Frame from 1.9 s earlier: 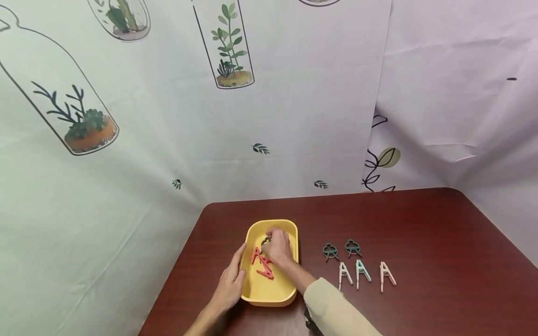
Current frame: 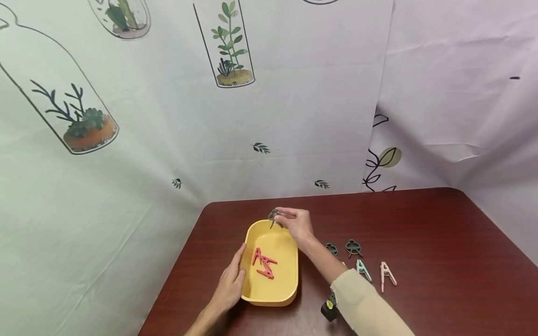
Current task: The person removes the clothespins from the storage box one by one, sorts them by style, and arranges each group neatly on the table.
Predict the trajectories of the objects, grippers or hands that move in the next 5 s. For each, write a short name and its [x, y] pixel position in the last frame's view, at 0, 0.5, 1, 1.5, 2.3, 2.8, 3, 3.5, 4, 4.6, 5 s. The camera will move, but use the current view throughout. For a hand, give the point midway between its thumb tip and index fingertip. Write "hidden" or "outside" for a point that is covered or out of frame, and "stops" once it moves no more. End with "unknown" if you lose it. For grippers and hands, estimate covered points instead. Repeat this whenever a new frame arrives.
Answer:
dark green round clothespin: [274, 216] [298, 207] [327, 207] [352, 213] [371, 232] [376, 240] [377, 242] [376, 244] stops
right hand: [272, 215] [297, 203] [328, 201] [351, 206] [368, 223] [372, 233] [372, 235] [375, 238] [375, 239] [375, 236] [373, 221]

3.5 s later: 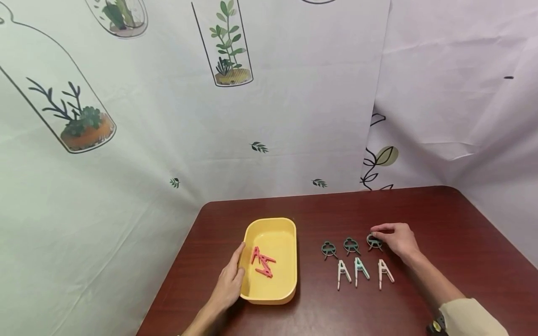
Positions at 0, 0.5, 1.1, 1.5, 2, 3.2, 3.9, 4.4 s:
right hand: [372, 236] [372, 237] [373, 234] [371, 219] [350, 199] [259, 230] [252, 250] [251, 252]

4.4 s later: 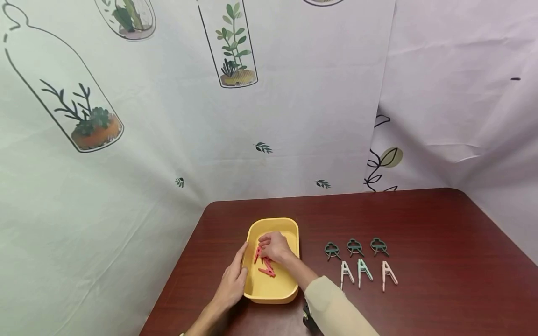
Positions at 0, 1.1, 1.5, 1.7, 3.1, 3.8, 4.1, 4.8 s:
pink clothespin: [258, 254] [256, 257] [256, 256] [256, 255] [254, 246] [254, 243] [258, 237] [288, 219]
right hand: [254, 252] [251, 254] [250, 256] [248, 257] [248, 242] [249, 236] [255, 231] [285, 214]

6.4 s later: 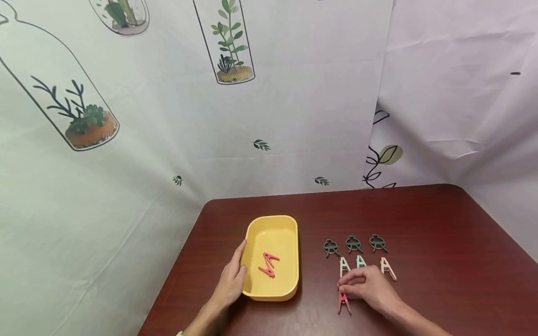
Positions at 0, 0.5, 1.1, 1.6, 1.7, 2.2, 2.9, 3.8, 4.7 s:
right hand: [337, 294] [344, 298] [346, 298] [347, 292] [347, 289] [342, 267] [327, 243] [288, 228] [258, 240]

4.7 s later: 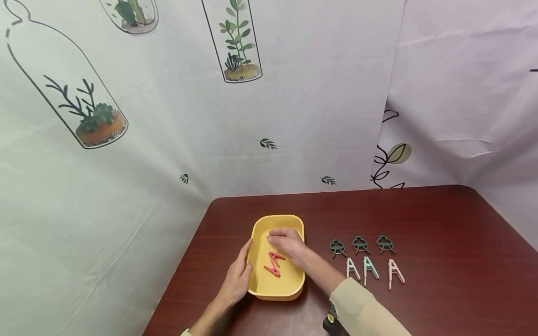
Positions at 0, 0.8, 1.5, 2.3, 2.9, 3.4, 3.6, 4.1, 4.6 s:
pink clothespin: [276, 258] [276, 258] [273, 259] [272, 252] [270, 245] [270, 244] [267, 242] [266, 240] [269, 234]
right hand: [264, 239] [266, 254] [263, 255] [262, 249] [260, 242] [259, 238] [259, 238] [259, 235] [263, 227]

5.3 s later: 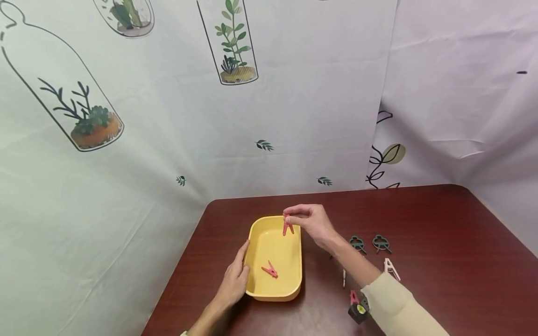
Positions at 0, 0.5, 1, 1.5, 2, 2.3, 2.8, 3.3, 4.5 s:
pink clothespin: [288, 226] [319, 227] [345, 240] [365, 264] [372, 284] [373, 295] [375, 300] stops
right hand: [282, 218] [314, 220] [342, 232] [360, 252] [365, 274] [366, 285] [366, 292] [368, 294] [371, 239]

